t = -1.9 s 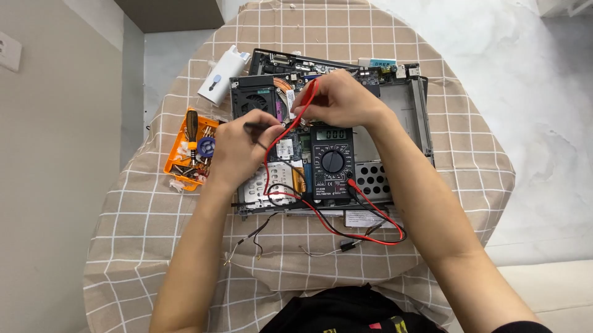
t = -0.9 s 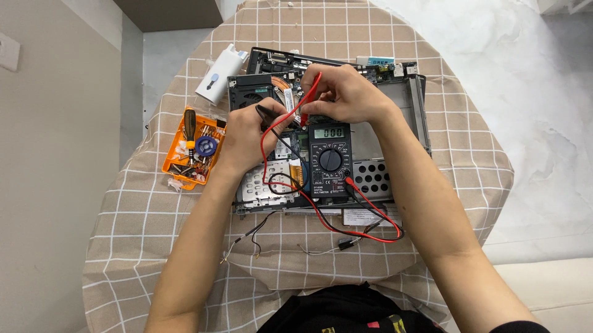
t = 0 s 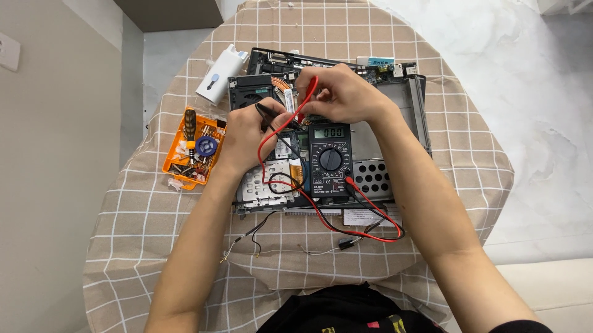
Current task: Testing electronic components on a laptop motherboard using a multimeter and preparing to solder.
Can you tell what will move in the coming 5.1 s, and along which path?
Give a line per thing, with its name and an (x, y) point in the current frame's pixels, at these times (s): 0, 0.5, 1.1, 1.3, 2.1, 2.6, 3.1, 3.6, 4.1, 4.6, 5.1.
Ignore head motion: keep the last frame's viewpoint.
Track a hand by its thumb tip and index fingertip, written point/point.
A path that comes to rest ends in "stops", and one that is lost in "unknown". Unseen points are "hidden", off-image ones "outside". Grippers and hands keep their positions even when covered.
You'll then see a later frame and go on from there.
red test probe: (306, 103) (302, 102) (299, 105) (298, 104) (318, 93) (323, 87) (338, 93) (343, 98) (328, 94) (291, 109) (286, 102)
black test probe: (271, 114) (269, 114) (270, 114) (270, 114) (273, 118) (262, 123) (317, 141) (311, 163) (237, 151) (230, 117) (234, 117)
left hand: (287, 112)/(285, 121) (284, 110)/(283, 118) (285, 111)/(284, 121) (285, 112)/(285, 121) (291, 121)/(289, 124) (283, 119)/(282, 127) (342, 158)/(329, 163) (324, 167)/(322, 167) (253, 161)/(258, 128) (247, 111)/(240, 113) (251, 112)/(239, 117)
right hand: (300, 109)/(299, 100) (297, 110)/(296, 103) (295, 110)/(295, 105) (294, 111)/(294, 106) (311, 102)/(313, 92) (316, 102)/(322, 85) (354, 80)/(334, 94) (366, 89)/(343, 101) (351, 87)/(321, 87) (293, 90)/(291, 104) (288, 85)/(285, 99)

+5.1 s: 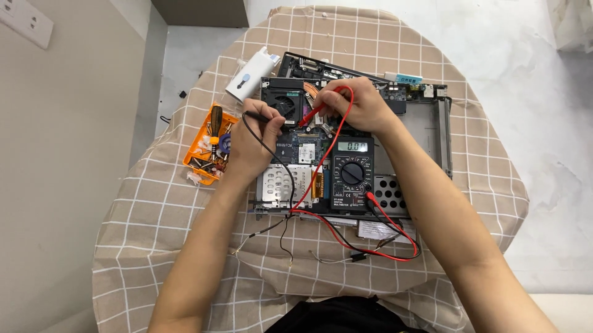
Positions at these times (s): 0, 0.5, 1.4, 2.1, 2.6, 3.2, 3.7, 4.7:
red test probe: (317, 109) (317, 107) (322, 100) (327, 97) (331, 98) (334, 98) (332, 103) (333, 106)
black test probe: (265, 118) (269, 116) (280, 99) (278, 99) (284, 104) (289, 112) stops
left hand: (283, 115)/(270, 118) (284, 113)/(271, 116) (294, 93)/(284, 93) (293, 93)/(284, 95) (301, 103)/(288, 104) (303, 112)/(291, 112) stops
right hand: (322, 93)/(317, 106) (309, 114)/(311, 108) (319, 101)/(323, 96) (324, 100)/(327, 95) (327, 101)/(328, 96) (330, 100)/(331, 95) (325, 106)/(327, 103) (323, 112)/(327, 109)

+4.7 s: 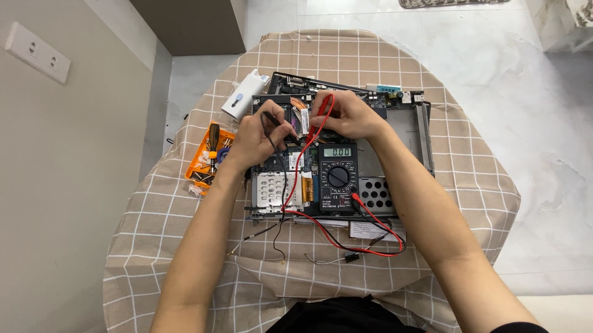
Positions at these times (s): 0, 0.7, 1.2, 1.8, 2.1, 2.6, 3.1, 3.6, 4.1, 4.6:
red test probe: (319, 117) (320, 120) (319, 120) (316, 122) (314, 124) (308, 124) (306, 126) (310, 123) (376, 91) (391, 142)
black test probe: (279, 125) (284, 130) (284, 130) (286, 130) (285, 131) (284, 129) (286, 131) (283, 128) (286, 132) (322, 155)
left hand: (292, 125)/(281, 124) (299, 136)/(285, 130) (300, 138)/(288, 130) (301, 139)/(288, 132) (302, 138)/(290, 132) (302, 136)/(290, 131) (302, 137)/(292, 132) (301, 136)/(288, 130) (303, 140)/(291, 132) (335, 177)/(342, 166)
right hand: (310, 123)/(313, 120) (311, 124)/(314, 122) (312, 125)/(315, 121) (313, 122)/(314, 121) (311, 125)/(313, 123) (305, 119)/(303, 117) (303, 126)/(302, 122) (307, 123)/(306, 119) (369, 91)/(375, 82) (383, 161)/(385, 159)

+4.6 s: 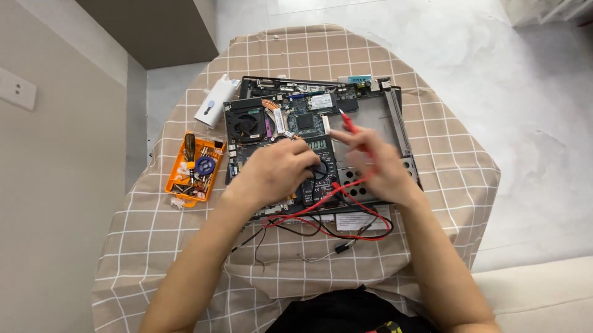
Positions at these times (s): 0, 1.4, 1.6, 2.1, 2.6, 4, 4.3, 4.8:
black digital multimeter: (318, 172) (311, 173) (302, 177) (264, 178) (257, 178) stops
red test probe: (355, 132) (358, 137) (366, 138) (358, 160) (360, 172) (344, 195) stops
black test probe: (289, 153) (305, 170) (297, 171) (255, 166) (285, 150) (310, 208) (314, 209) (318, 202)
left hand: (305, 173)/(311, 162) (317, 175)/(300, 177) (309, 176)/(293, 172) (266, 181)/(266, 150) (273, 159)/(285, 154) (332, 218)/(324, 211) (332, 215)/(325, 211) (335, 215)/(331, 211)
right hand: (349, 153)/(350, 151) (336, 205)/(344, 146) (358, 166)/(362, 138) (363, 156)/(351, 159) (353, 180)/(361, 173) (338, 196)/(349, 196) stops

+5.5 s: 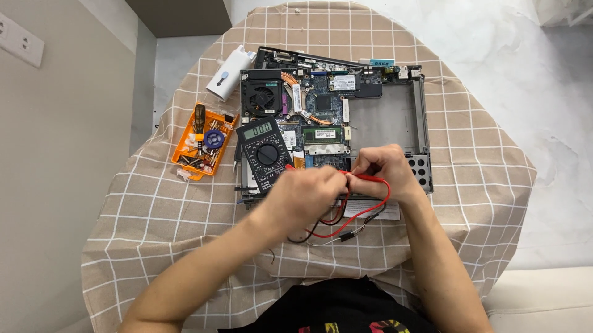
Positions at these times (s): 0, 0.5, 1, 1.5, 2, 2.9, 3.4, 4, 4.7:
red test probe: (359, 177) (361, 171) (360, 172) (359, 172) (363, 171) (364, 169) (369, 158) (369, 152) (369, 145)
black test probe: (329, 180) (317, 166) (316, 166) (315, 166) (318, 168) (319, 169) (319, 158) (325, 143) (327, 140)
left hand: (339, 178)/(336, 181) (326, 167)/(327, 162) (323, 166)/(324, 163) (323, 166)/(324, 165) (327, 169)/(329, 164) (329, 170)/(331, 165) (330, 161)/(330, 159) (335, 145)/(336, 142) (336, 143)/(335, 142)
right hand: (347, 178)/(359, 177) (350, 169)/(360, 170) (349, 170)/(358, 173) (347, 169)/(360, 173) (353, 168)/(361, 172) (354, 169)/(361, 170) (361, 155)/(368, 158) (360, 149)/(369, 152) (358, 146)/(366, 146)

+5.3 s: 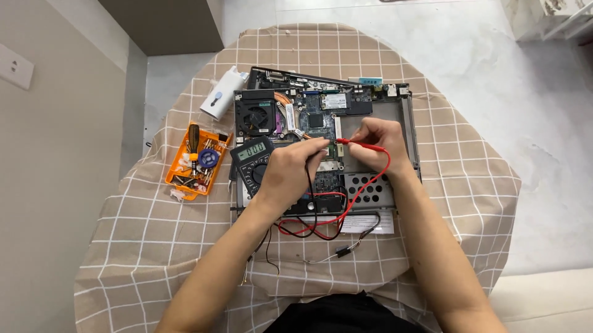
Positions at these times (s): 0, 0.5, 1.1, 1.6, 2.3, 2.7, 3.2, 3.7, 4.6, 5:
red test probe: (359, 144) (358, 144) (359, 146) (360, 144) (365, 122) stops
black test probe: (320, 148) (318, 148) (318, 150) (318, 149) (329, 122) stops
left hand: (325, 152)/(330, 143) (320, 150)/(327, 142) (319, 151)/(326, 146) (321, 151)/(325, 144) (332, 123)/(340, 115) stops
right hand: (348, 147)/(353, 143) (348, 145)/(354, 145) (348, 146)/(353, 146) (351, 145)/(353, 146) (357, 119)/(360, 116) stops

